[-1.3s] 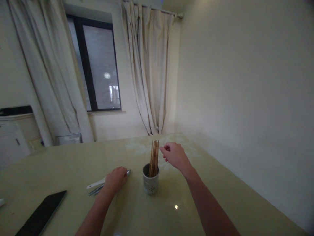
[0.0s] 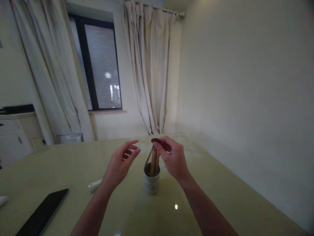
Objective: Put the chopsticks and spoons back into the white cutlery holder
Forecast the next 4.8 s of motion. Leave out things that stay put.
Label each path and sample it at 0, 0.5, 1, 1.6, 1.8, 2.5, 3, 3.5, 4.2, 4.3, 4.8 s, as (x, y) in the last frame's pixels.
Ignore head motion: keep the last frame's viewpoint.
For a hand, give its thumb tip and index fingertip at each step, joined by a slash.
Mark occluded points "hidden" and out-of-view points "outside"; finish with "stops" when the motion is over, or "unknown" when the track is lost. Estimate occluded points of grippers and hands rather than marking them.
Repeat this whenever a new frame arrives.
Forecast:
white cutlery holder: (152, 180) (152, 180) (152, 180) (152, 180) (152, 180) (152, 180) (152, 180) (151, 178) (157, 178) (159, 176) (187, 162)
bunch of wooden chopsticks: (155, 161) (155, 161) (155, 161) (155, 161) (155, 161) (155, 161) (155, 161) (155, 161) (161, 157) (163, 154) (193, 145)
small round metal spoon: (151, 153) (149, 160) (150, 159) (150, 157) (150, 155) (150, 155) (150, 155) (150, 155) (156, 158) (158, 157) (187, 147)
long oval metal spoon: (95, 189) (111, 180) (119, 173) (145, 169) (154, 155) (159, 162) hidden hidden (165, 162) (166, 161) (194, 152)
white ceramic soup spoon: (96, 183) (96, 183) (96, 183) (96, 183) (96, 183) (117, 175) (151, 153) (152, 165) (156, 171) (159, 170) (192, 158)
left hand: (138, 150)/(138, 145) (121, 175)/(123, 172) (124, 168)/(124, 169) (143, 152)/(141, 151) (135, 149)/(136, 151) (116, 177)/(119, 172) (152, 157)/(151, 144) (155, 184)/(153, 167) (159, 187)/(157, 170) (160, 190)/(158, 170) (153, 189)/(154, 189)
right hand: (154, 143)/(153, 144) (151, 152)/(148, 154) (153, 150)/(152, 158) (142, 156)/(142, 157) (156, 144)/(155, 147) (161, 149)/(165, 154) (150, 151)/(150, 154) (152, 159)/(152, 161) (152, 185)/(159, 169) (154, 183)/(160, 169) (182, 165)/(188, 161)

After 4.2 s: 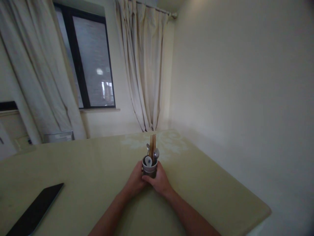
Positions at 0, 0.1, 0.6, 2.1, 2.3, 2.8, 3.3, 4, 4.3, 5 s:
white cutlery holder: (150, 169) (152, 167) (178, 154) (175, 156) (166, 160) (144, 179) stops
bunch of wooden chopsticks: (153, 148) (154, 146) (180, 138) (176, 139) (165, 142) (141, 158) (144, 149) (109, 169) (108, 161) (111, 170)
small round metal spoon: (148, 150) (150, 150) (176, 141) (173, 142) (162, 144) (136, 159) (138, 160) (141, 160) stops
long oval metal spoon: (156, 155) (158, 154) (183, 145) (181, 145) (170, 146) (147, 158) stops
white ceramic soup spoon: (148, 161) (151, 161) (179, 150) (178, 151) (169, 154) (147, 169) (144, 168) stops
left hand: (152, 176)/(149, 162) (152, 179)/(150, 162) (146, 178)/(147, 179) (140, 176)/(144, 169) (141, 174)/(143, 168) (136, 143)/(139, 144) (146, 134)/(145, 140) (110, 152)/(111, 152) (111, 164)/(112, 162) (119, 170)/(115, 161)
right hand: (145, 175)/(152, 161) (146, 173)/(152, 161) (172, 157)/(178, 153) (171, 155)/(179, 150) (162, 160)/(168, 152) (143, 183)/(145, 165) stops

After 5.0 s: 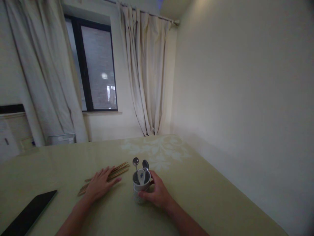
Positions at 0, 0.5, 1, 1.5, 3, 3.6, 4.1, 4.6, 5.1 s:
small round metal spoon: (136, 167) (138, 166) (143, 166) (136, 171) (101, 173) (110, 170) (104, 176) stops
long oval metal spoon: (146, 167) (146, 168) (146, 168) (145, 170) (142, 168) (143, 168) (139, 169) (150, 167) (150, 165)
left hand: (116, 177)/(112, 166) (114, 177)/(114, 170) (113, 175)/(112, 172) (136, 168)/(136, 168) (102, 176)/(112, 171) (108, 173)/(108, 174) (120, 169)/(125, 170) (135, 173)/(143, 174) (128, 170)/(140, 173)
right hand: (138, 196)/(143, 173) (139, 196)/(143, 173) (139, 196)/(143, 173) (138, 199)/(140, 176) (138, 200)/(141, 176) (139, 201)/(146, 167) (138, 204)/(142, 169) (152, 185)/(155, 158) (160, 170)/(160, 156)

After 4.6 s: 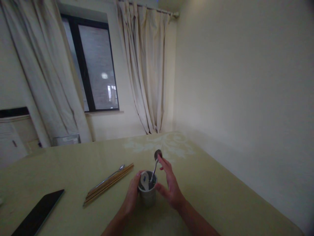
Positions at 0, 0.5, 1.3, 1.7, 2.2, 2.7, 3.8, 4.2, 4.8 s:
long oval metal spoon: (155, 167) (155, 163) (110, 166) (106, 176) (110, 174) (104, 178) stops
white ceramic soup spoon: (145, 180) (145, 180) (145, 180) (146, 183) (148, 183) (150, 186) (150, 186) (152, 182) (157, 164)
left hand: (140, 172)/(147, 173) (133, 169)/(145, 172) (106, 168)/(109, 167) (99, 177)/(100, 177) (107, 174)/(109, 172) (145, 176)/(150, 170) (148, 176)/(151, 172) (149, 177)/(153, 173) (145, 179)/(150, 170)
right hand: (157, 184)/(159, 156) (165, 168)/(164, 154) (167, 175)/(150, 170) (159, 187)/(144, 179) (157, 189)/(146, 176) (152, 198)/(144, 181) (153, 197)/(147, 184) (158, 184)/(152, 174) (173, 161)/(164, 159)

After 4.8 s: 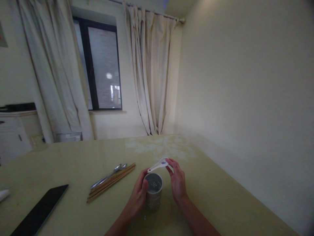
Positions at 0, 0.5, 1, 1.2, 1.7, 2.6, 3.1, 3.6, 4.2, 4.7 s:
small round metal spoon: (112, 176) (112, 176) (112, 176) (112, 176) (112, 176) (112, 176) (112, 176) (122, 167) (123, 168) (125, 168)
long oval metal spoon: (107, 176) (107, 176) (107, 176) (107, 176) (107, 176) (107, 176) (107, 176) (95, 186) (94, 187) (119, 168)
white ceramic soup spoon: (160, 165) (152, 166) (107, 165) (106, 169) (106, 171) (106, 171) (107, 171) (98, 176) (98, 176) (95, 178)
left hand: (148, 178)/(152, 171) (143, 169)/(145, 169) (96, 167)/(99, 167) (93, 171)/(98, 171) (94, 172)/(98, 173) (95, 174)/(98, 175) (96, 172)/(97, 174) (124, 175)/(125, 168) (124, 178)/(122, 166) (121, 175)/(115, 167)
right hand: (175, 163)/(166, 161) (166, 170)/(157, 163) (162, 176)/(152, 168) (162, 176)/(152, 167) (163, 178)/(152, 168) (164, 182)/(154, 168) (168, 179)/(156, 168) (169, 177)/(156, 167) (171, 176)/(157, 167) (168, 182)/(155, 169)

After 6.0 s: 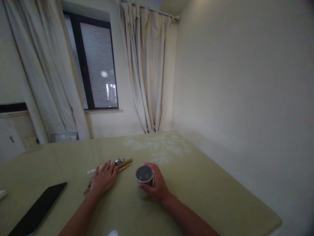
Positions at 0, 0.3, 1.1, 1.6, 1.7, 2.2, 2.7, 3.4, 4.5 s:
white cutlery holder: (145, 182) (125, 169) (130, 171) (156, 180) (155, 182) (148, 195) (151, 193) stops
bunch of wooden chopsticks: (111, 173) (91, 187) (95, 191) (134, 176) stops
small round metal spoon: (122, 161) hidden hidden (141, 165) (141, 165) (141, 163) (138, 165) stops
long oval metal spoon: (117, 162) hidden hidden (137, 165) (137, 164) (137, 163) (133, 165) stops
white ceramic soup spoon: (93, 170) (94, 171) (99, 175) (115, 175) (116, 174) (116, 173) (126, 168) stops
single wooden chopstick: hidden hidden hidden hidden hidden hidden hidden (138, 179) (161, 167)
left hand: (115, 170)/(114, 163) (114, 171)/(115, 164) (120, 177)/(122, 169) (136, 174)/(135, 166) (135, 174)/(135, 165) (137, 173)/(136, 163) (135, 175)/(136, 174) (141, 176)/(143, 177) (134, 176)/(136, 177)
right hand: (138, 188)/(144, 164) (117, 173)/(131, 152) (123, 184)/(130, 166) (154, 196)/(152, 171) (154, 200)/(151, 173) (148, 221)/(142, 183) (150, 218)/(144, 183) (160, 168)/(154, 174) (174, 158)/(170, 159)

